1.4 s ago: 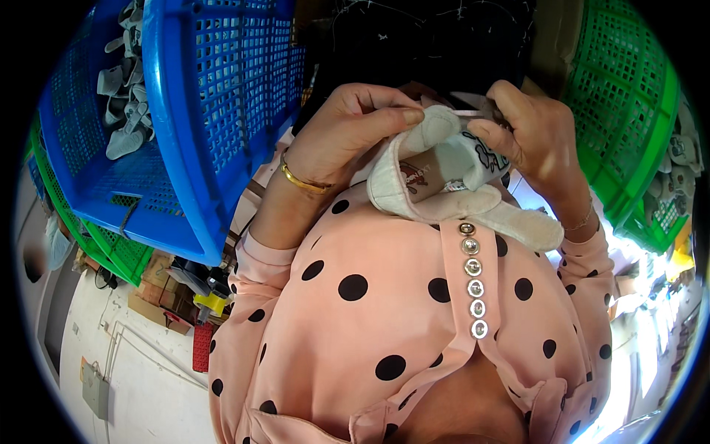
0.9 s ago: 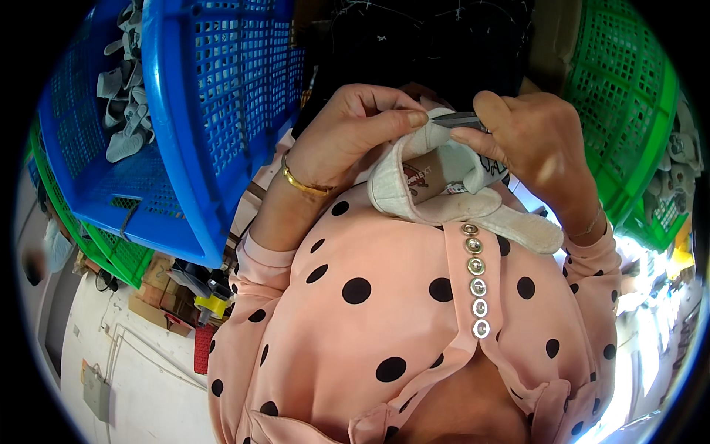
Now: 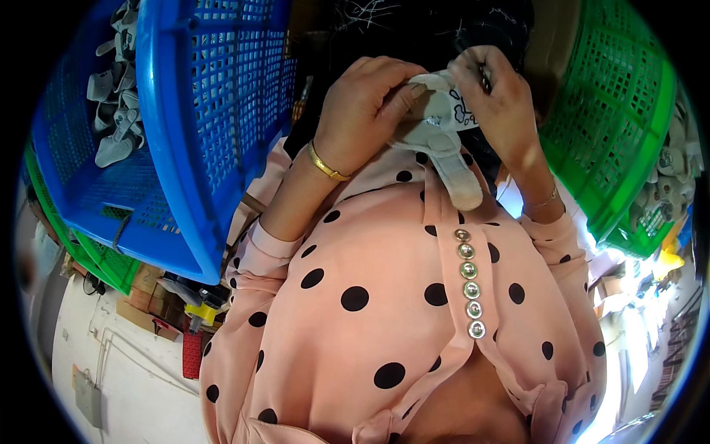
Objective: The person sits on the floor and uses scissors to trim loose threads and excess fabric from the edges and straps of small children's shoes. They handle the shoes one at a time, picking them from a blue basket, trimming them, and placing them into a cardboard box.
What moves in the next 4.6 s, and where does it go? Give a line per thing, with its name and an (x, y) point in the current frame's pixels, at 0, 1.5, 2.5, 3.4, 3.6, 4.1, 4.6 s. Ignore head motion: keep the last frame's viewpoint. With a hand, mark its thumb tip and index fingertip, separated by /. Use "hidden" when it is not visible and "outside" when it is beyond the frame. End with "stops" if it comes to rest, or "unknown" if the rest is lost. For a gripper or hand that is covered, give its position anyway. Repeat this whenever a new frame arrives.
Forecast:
small white child's shoe with tractor print and strap: (433, 117) (436, 120) (414, 109) (419, 106) stops
small metal thread snips: (485, 78) (487, 112) (463, 88) (439, 95) (438, 94) (435, 87) (432, 88)
left hand: (413, 90)/(419, 72) (398, 123)/(416, 113) (382, 90)/(388, 62) (395, 80)/(400, 65) stops
right hand: (452, 69)/(461, 74) (459, 116)/(461, 102) (430, 87)/(436, 91) (442, 107)/(468, 104) (440, 105)/(468, 105) (436, 98)/(465, 97) (436, 100)/(458, 98)

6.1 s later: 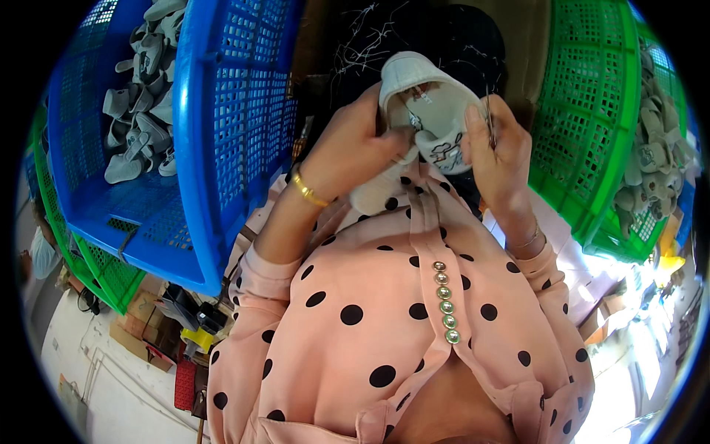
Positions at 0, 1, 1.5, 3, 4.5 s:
small white child's shoe with tractor print and strap: (428, 113) (440, 161) stops
small metal thread snips: (490, 124) (475, 107) (471, 107) (484, 113) (464, 118)
left hand: (410, 130)/(409, 91) (439, 131)/(448, 121) (440, 137)/(443, 128) (448, 126)/(446, 120) (438, 132)/(441, 127)
right hand: (461, 114)/(475, 125) (475, 124)/(477, 144) (469, 123)/(472, 138) (483, 122)/(499, 126) (497, 130)/(492, 126)

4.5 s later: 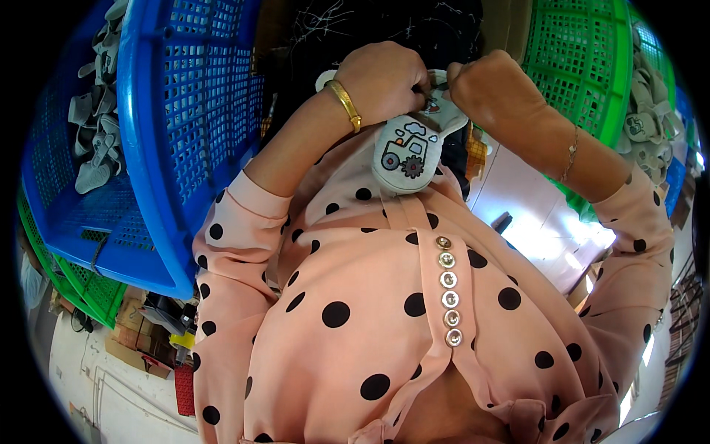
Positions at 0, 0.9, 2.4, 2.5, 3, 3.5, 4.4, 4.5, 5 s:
small white child's shoe with tractor print and strap: (417, 133) (419, 119) outside outside outside outside hidden hidden hidden
small metal thread snips: (443, 84) (482, 97) (556, 66) (560, 67) (575, 45) (526, 17) outside outside outside
small white child's shoe with strap: hidden hidden hidden hidden hidden hidden (196, 13) (206, 7) (180, 27)
left hand: (415, 100)/(418, 94) (405, 87)/(404, 79) (511, 48)/(506, 18) (509, 46)/(513, 17) (540, 33)/(565, 17) (498, 48)/(520, 31) (219, 25)/(216, 21) (233, 23)/(225, 19) (159, 21)/(167, 29)
right hand: (481, 96)/(475, 92) (451, 118)/(481, 115) (527, 59)/(534, 19) (533, 59)/(542, 23) (552, 33)/(530, 14) (499, 19)/(472, 11) outside outside outside

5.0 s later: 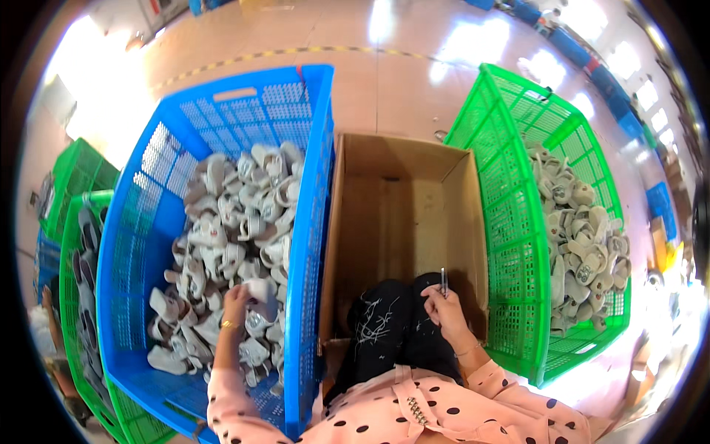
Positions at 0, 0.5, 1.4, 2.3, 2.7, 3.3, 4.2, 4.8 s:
small metal thread snips: (444, 284) (424, 385) (451, 343) (451, 375) (449, 374) (441, 367) (452, 360) (456, 362)
small white child's shoe with strap: (260, 295) (409, 407) hidden (427, 389) (432, 390) stops
left hand: (245, 286)/(249, 293) (396, 380)/(385, 393) outside (420, 387)/(427, 365) (432, 372)/(431, 367) (431, 362)/(430, 361) (433, 391)/(444, 371) (430, 370)/(430, 376)
right hand: (430, 291)/(425, 296) (405, 400)/(396, 380) (441, 352)/(444, 361) (438, 379)/(440, 393) (442, 377)/(433, 384) (440, 375)/(456, 373) (441, 376)/(447, 356) (442, 373)/(452, 365)

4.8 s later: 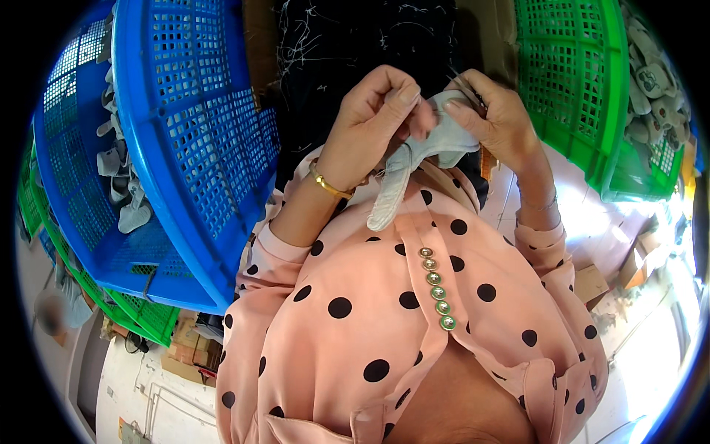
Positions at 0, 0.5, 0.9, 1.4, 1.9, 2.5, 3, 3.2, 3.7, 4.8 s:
small metal thread snips: (470, 92) (466, 91) (464, 88) (464, 93) (463, 94) (481, 100) (454, 114) (456, 99) (474, 119) (471, 151)
small white child's shoe with strap: (435, 135) (428, 130) (428, 129) (424, 133) (427, 135) (444, 134) (442, 145) (428, 136) (440, 147) (441, 151)
left hand: (415, 90)/(417, 105) (416, 122)/(411, 94) (407, 104)/(407, 105) (387, 121)/(393, 114) (416, 103)/(409, 102) (443, 90)/(432, 119) (441, 89)/(429, 118) (386, 82)/(387, 58) (419, 169)/(428, 150) (429, 149)/(418, 153)
right hand: (444, 107)/(463, 99) (440, 109)/(461, 97) (439, 106)/(458, 94) (440, 109)/(460, 94) (440, 113)/(460, 97) (471, 117)/(492, 110) (458, 123)/(491, 121) (450, 110)/(480, 110) (467, 133)/(480, 138) (466, 169)/(482, 173)

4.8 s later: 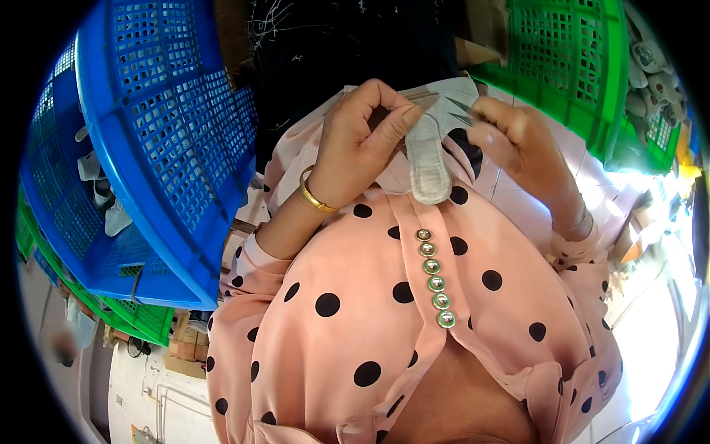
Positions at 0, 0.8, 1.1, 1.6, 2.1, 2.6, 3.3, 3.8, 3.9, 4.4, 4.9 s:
small metal thread snips: (466, 113) (476, 80) (440, 33) (421, 25) outside (412, 72) (414, 71) (403, 71) (400, 69) (392, 73) (401, 56)
small white child's shoe with strap: (433, 114) (402, 50) (398, 62) (380, 61) (377, 126) (374, 130) (371, 133) (370, 135) (371, 134) (374, 135) (372, 117)
left hand: (419, 112)/(407, 118) (385, 104)/(407, 77) (399, 97)/(399, 87) (398, 93)/(381, 42) (357, 70)/(359, 93) (348, 74)/(359, 81) (340, 72)/(357, 77) (343, 74)/(360, 78) (345, 74)/(360, 82) (360, 83)/(362, 102) (362, 72)/(361, 91)
right hand: (462, 132)/(479, 138) (466, 115)/(459, 115) (456, 78)/(441, 80) (432, 66)/(429, 69) (411, 21)/(426, 17) (403, 87)/(451, 74) (396, 90)/(444, 80) (390, 88)/(436, 77) (388, 85)/(433, 75) (383, 99)/(410, 70) (390, 63)/(406, 58)

